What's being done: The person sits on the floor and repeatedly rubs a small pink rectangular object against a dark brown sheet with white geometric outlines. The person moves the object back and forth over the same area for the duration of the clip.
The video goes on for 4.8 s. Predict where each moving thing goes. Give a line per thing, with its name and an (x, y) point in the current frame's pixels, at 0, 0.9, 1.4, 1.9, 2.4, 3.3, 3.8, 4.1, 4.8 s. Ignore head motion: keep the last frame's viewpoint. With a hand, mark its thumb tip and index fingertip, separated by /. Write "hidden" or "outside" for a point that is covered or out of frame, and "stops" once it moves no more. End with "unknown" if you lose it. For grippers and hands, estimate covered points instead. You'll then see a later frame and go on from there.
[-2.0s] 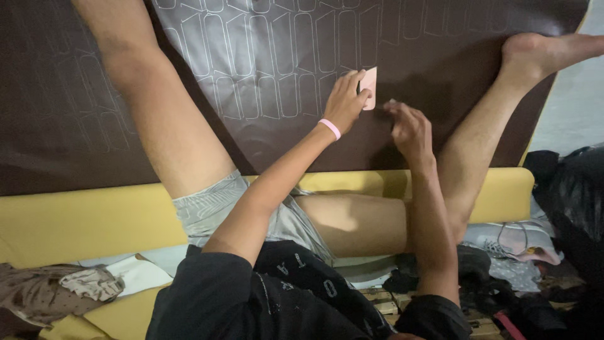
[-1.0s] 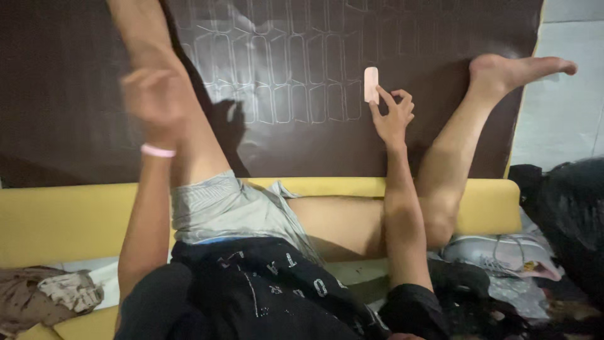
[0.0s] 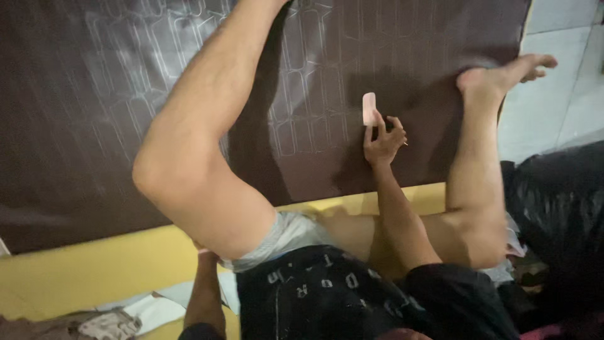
small pink template card: (369, 109) (353, 87) (343, 89) (344, 97) (345, 99) (348, 96) (351, 99) (350, 98) (361, 96)
thin marking pen: (405, 143) (398, 111) (393, 92) (395, 100) (396, 102) (357, 78) (361, 118) (370, 116) (408, 109)
left hand: (219, 213)/(208, 202) (163, 182)/(155, 183) (332, 108)/(332, 99) (330, 107)/(333, 96) (343, 112)/(343, 98) (350, 106)/(352, 92) (348, 105)/(348, 98) stops
right hand: (372, 125)/(379, 110) (368, 92)/(377, 72) (345, 106)/(349, 79) (347, 114)/(349, 88) (350, 116)/(353, 90) (368, 83)/(359, 81) (374, 124)/(365, 123) (378, 117)/(371, 117) (359, 113)/(369, 88)

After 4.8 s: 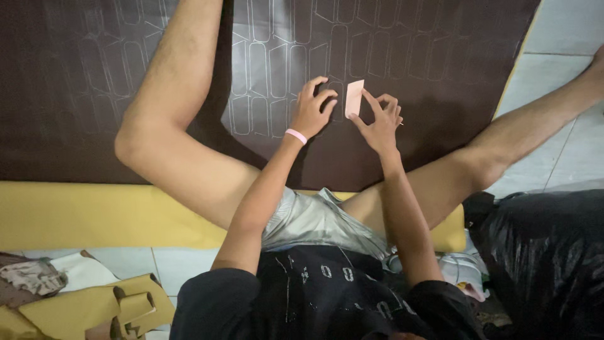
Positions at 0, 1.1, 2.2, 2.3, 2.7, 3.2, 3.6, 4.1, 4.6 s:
small pink template card: (354, 99) (360, 84) (356, 93) (356, 88) (352, 98) (362, 89) (367, 101) (363, 97) (363, 96)
thin marking pen: (401, 123) hidden (376, 77) (373, 80) (354, 120) (388, 123) (414, 126) (413, 121) (412, 120)
left hand: (337, 102)/(336, 96) (361, 104)/(360, 81) (367, 108)/(365, 93) (365, 105)/(365, 94) (350, 101)/(351, 96) (357, 98)/(352, 94) (358, 106)/(354, 102) (338, 104)/(354, 95) (344, 103)/(355, 94)
right hand: (351, 118)/(364, 93) (371, 99)/(381, 83) (391, 77)/(384, 77) (388, 83)/(380, 80) (368, 129)/(361, 125) (400, 110)/(394, 107) (368, 119)/(380, 95) (365, 115)/(373, 93) (364, 113)/(372, 91)

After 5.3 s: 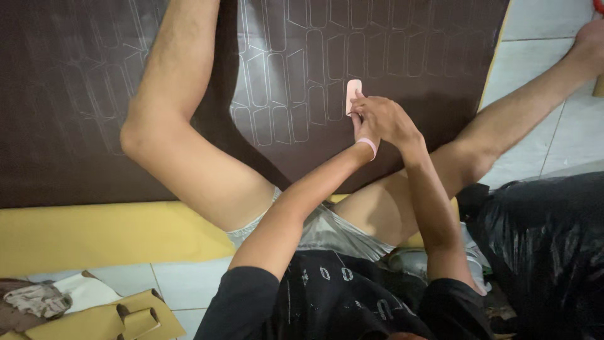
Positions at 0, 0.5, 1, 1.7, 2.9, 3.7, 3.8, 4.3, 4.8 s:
small pink template card: (353, 96) (352, 97) (349, 98) (365, 99) stops
thin marking pen: (353, 112) (361, 78) (353, 119) hidden (414, 120) (369, 116) (368, 116) (387, 78) (371, 123)
left hand: (350, 104)/(356, 89) (358, 109)/(359, 98) (346, 102)/(347, 97) (364, 126)/(362, 116) (353, 111)/(356, 97) (364, 108)/(372, 92) (365, 109)/(375, 94) (378, 114)/(373, 103) (363, 104)/(368, 94)
right hand: (363, 117)/(356, 111) (372, 83)/(364, 77) (366, 126)/(358, 121) (370, 117)/(380, 93) (364, 116)/(373, 91) (380, 118)/(371, 115) (377, 115)/(371, 112) (402, 81)/(393, 82) (385, 132)/(376, 127)

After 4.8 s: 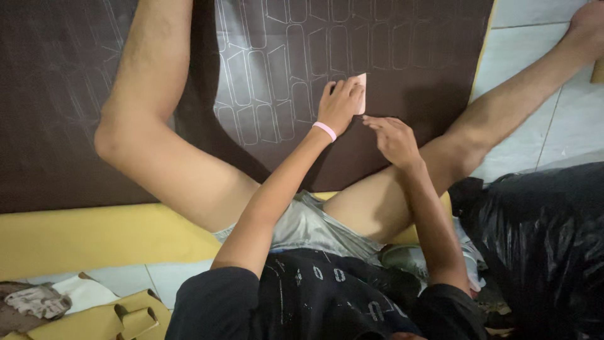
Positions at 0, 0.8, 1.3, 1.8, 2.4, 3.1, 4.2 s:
small pink template card: (361, 93) (378, 89) (368, 83) (365, 83) (368, 83) (374, 80) (387, 94)
thin marking pen: (364, 117) hidden hidden hidden (369, 100) (387, 88) hidden
left hand: (357, 98)/(361, 87) (368, 110)/(372, 106) (342, 90)/(355, 82) (345, 91)/(357, 81) (369, 96)/(379, 81) (380, 97)/(379, 89) (378, 107)/(376, 100)
right hand: (379, 126)/(370, 121) (400, 84)/(407, 73) (374, 101)/(378, 79) (372, 100)/(376, 78) (381, 98)/(373, 92) (401, 100)/(391, 91) (386, 113)/(399, 90)

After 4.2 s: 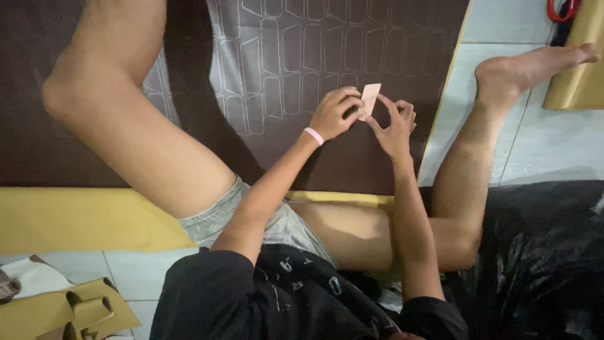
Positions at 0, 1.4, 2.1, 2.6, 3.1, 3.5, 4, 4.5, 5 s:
small pink template card: (369, 101) (371, 96) (372, 100) (371, 99) (367, 99) (384, 101) (378, 101) stops
thin marking pen: hidden (396, 83) (377, 80) (380, 118) (380, 110) hidden hidden hidden hidden
left hand: (360, 113)/(358, 105) (369, 108)/(378, 97) (375, 115)/(379, 100) (366, 109)/(371, 101) (363, 106)/(362, 101) (380, 133)/(380, 121) (355, 113)/(368, 101) (354, 114)/(368, 101) (365, 112)/(369, 101)
right hand: (368, 120)/(381, 98) (396, 95)/(396, 92) (384, 88)/(382, 82) (391, 125)/(383, 120) (393, 122)/(385, 116) (402, 117)/(410, 105) (378, 123)/(387, 103) stops

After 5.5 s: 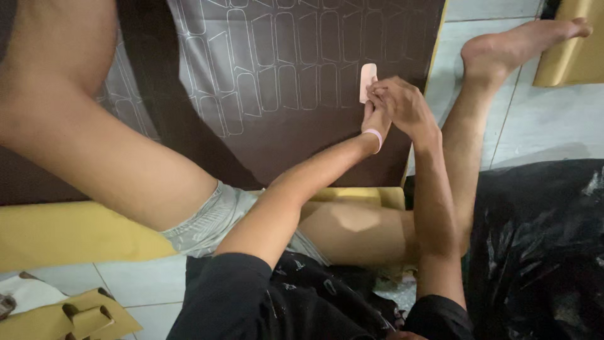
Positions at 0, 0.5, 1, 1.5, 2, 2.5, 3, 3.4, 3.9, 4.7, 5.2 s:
small pink template card: (368, 82) (367, 82) (368, 85) (373, 74) (380, 87) (376, 87) (382, 84) (384, 85) (385, 87) (383, 85) (392, 73)
thin marking pen: (372, 93) (375, 102) (378, 111) (406, 93) hidden hidden hidden (382, 105) (393, 65) (382, 107) (420, 91)
left hand: (369, 93)/(373, 81) (369, 99)/(377, 87) (365, 95)/(367, 87) (369, 74)/(369, 67) (360, 99)/(362, 89) (356, 102)/(367, 87) (376, 97)/(376, 83) (383, 99)/(390, 85) (383, 100)/(388, 88) (376, 97)/(378, 90) (384, 81)/(385, 78)
right hand: (378, 96)/(377, 90) (373, 84)/(375, 75) (390, 117)/(381, 112) (419, 100)/(411, 99) (378, 106)/(391, 85) (378, 106)/(387, 85) (385, 101)/(395, 81) (395, 104)/(391, 100) (393, 80)/(395, 70) (398, 118)/(388, 113) (431, 98)/(423, 95)

